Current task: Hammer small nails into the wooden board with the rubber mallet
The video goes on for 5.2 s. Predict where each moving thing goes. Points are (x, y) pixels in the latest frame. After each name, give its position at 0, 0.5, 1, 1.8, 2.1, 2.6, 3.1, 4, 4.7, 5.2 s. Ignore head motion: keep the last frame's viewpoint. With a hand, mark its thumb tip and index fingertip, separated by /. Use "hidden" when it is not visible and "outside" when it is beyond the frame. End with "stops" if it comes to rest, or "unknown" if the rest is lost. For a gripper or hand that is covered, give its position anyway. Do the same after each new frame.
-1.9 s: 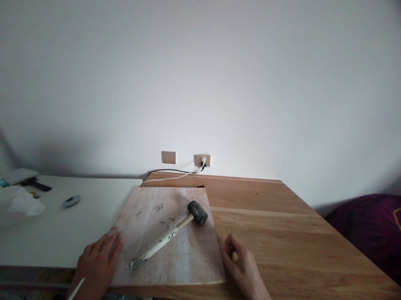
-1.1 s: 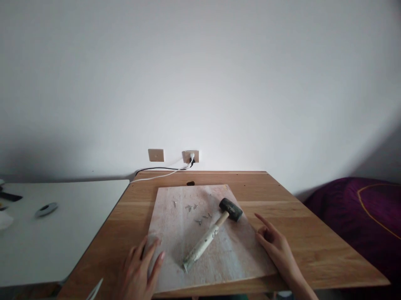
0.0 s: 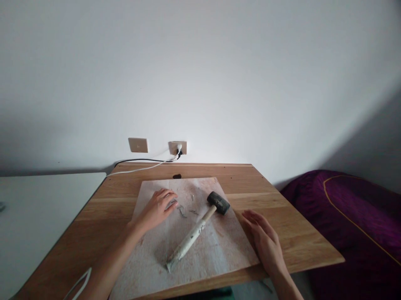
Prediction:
rubber mallet: (201, 226) (201, 226) (201, 226) (201, 226) (201, 226) (201, 226) (203, 227) (223, 234) stops
small metal nail: hidden hidden hidden hidden hidden hidden hidden hidden (199, 211) (201, 197)
left hand: (177, 202)/(178, 199) (176, 204)/(178, 202) (176, 205)/(179, 206) (175, 205)/(179, 205) (175, 205)/(179, 204) (171, 201)/(180, 200) (172, 199)/(173, 201) (204, 216)/(207, 203) (192, 215)/(200, 210) (200, 213)/(207, 212)
right hand: (250, 221)/(248, 212) (229, 220)/(225, 225) (204, 229)/(207, 212) (207, 230)/(223, 199) (212, 228)/(222, 201) (206, 223)/(204, 216) (197, 220)/(198, 229) (219, 234)/(215, 240) stops

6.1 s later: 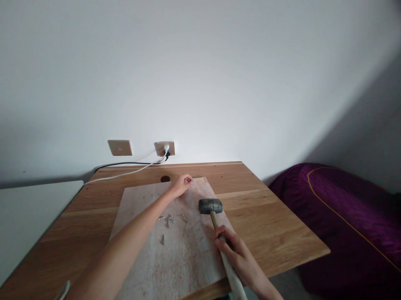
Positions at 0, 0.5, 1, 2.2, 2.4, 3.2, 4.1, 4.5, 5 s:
rubber mallet: (220, 238) (226, 243) (230, 249) (229, 249) (230, 240) (234, 220) (233, 215) (228, 219) (227, 219)
pale wooden board: (170, 234) (173, 241) (174, 249) stops
small metal nail: (189, 181) (191, 187) (197, 193) stops
left hand: (191, 183)/(193, 183) (191, 188)/(194, 188) (196, 194)/(200, 196) (201, 198)/(202, 194) stops
right hand: (216, 238)/(215, 242) (223, 247)/(222, 253) (229, 258)/(228, 265) (227, 241)/(220, 241) (224, 240)/(220, 231) (230, 217)/(226, 210) (225, 208)/(223, 206) (220, 212)/(218, 210) (218, 213)/(216, 212)

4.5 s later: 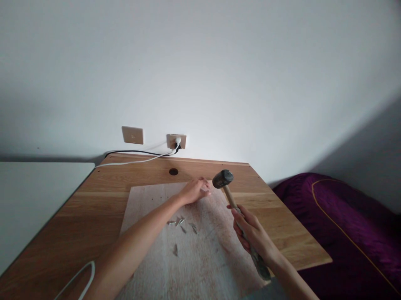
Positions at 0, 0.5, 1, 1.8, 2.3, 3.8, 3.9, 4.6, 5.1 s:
rubber mallet: (239, 217) (237, 217) (235, 221) (236, 221) (242, 210) (237, 229) stops
small metal nail: hidden hidden hidden hidden hidden hidden hidden (196, 214) (194, 198)
left hand: (210, 193)/(209, 191) (207, 193)/(208, 193) (207, 194)/(209, 192) (208, 193)/(208, 193) (209, 195)/(210, 188) (193, 229)/(198, 226) (193, 233)/(198, 229) (193, 214)/(199, 220) (189, 196)/(193, 199)
right hand: (232, 208)/(227, 207) (228, 210)/(224, 208) (226, 215)/(223, 214) (227, 213)/(224, 212) (235, 204)/(230, 202) (228, 222)/(224, 221) stops

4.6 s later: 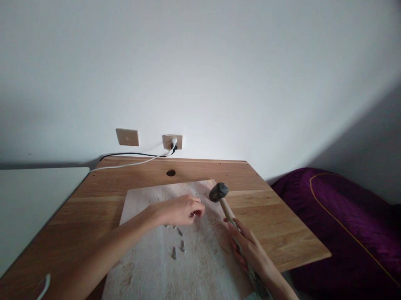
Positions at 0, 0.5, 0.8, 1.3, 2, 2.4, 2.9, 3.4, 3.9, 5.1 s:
rubber mallet: (236, 230) (236, 229) (236, 230) (236, 230) (236, 229) (236, 229) (236, 230) (229, 221) stops
small metal nail: (194, 216) (192, 199) (193, 202) (192, 201) (195, 191) stops
left hand: (191, 215)/(197, 221) (186, 198)/(191, 200) (190, 200)/(192, 204) (188, 201)/(192, 203) (193, 192)/(196, 194) (196, 191)/(197, 195) (198, 193)/(201, 189) (196, 193)/(201, 188) (198, 196)/(201, 185) (197, 193)/(201, 189)
right hand: (227, 222)/(223, 221) (227, 221)/(223, 221) (227, 221)/(223, 222) (227, 222)/(223, 222) (227, 221)/(222, 221) (227, 222)/(223, 222) (228, 222)/(223, 221) (222, 214)/(218, 212) stops

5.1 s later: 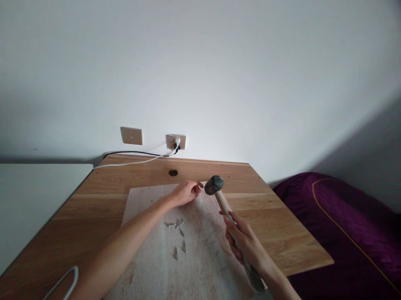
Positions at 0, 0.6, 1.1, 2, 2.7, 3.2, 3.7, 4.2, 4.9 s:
left hand: (199, 193)/(203, 189) (200, 194)/(203, 188) (199, 194)/(204, 190) (200, 193)/(199, 195) (191, 196)/(192, 196) (182, 231)/(187, 226) (193, 198)/(194, 199) (191, 193)/(194, 195) (192, 195)/(194, 196)
right hand: (224, 216)/(219, 213) (223, 215)/(219, 211) (222, 219)/(217, 217) (221, 216)/(217, 214) (222, 221)/(218, 218) (224, 225)/(220, 222) stops

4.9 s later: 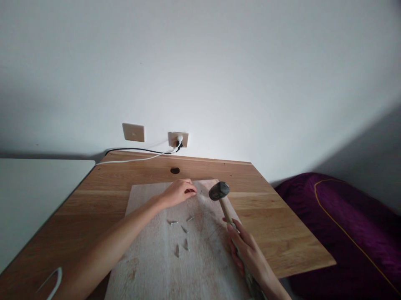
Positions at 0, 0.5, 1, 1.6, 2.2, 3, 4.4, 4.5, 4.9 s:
rubber mallet: (233, 228) (222, 221) (221, 227) (218, 223) (222, 237) (218, 224) (226, 231) stops
small metal nail: (189, 218) (189, 218) (189, 218) (189, 218) (189, 218) (189, 218) (189, 218) (190, 214) (192, 199)
left hand: (195, 193)/(197, 194) (191, 196)/(197, 187) (192, 193)/(197, 188) (193, 199)/(198, 185) (192, 192)/(197, 188) (194, 198)/(198, 180) (191, 205)/(190, 204) (190, 219)/(191, 215) (185, 205)/(191, 207)
right hand: (227, 223)/(222, 224) (215, 217)/(211, 214) (214, 223)/(211, 219) (210, 218)/(207, 215) (218, 234)/(213, 230) (210, 220)/(207, 217) (223, 228)/(219, 224) stops

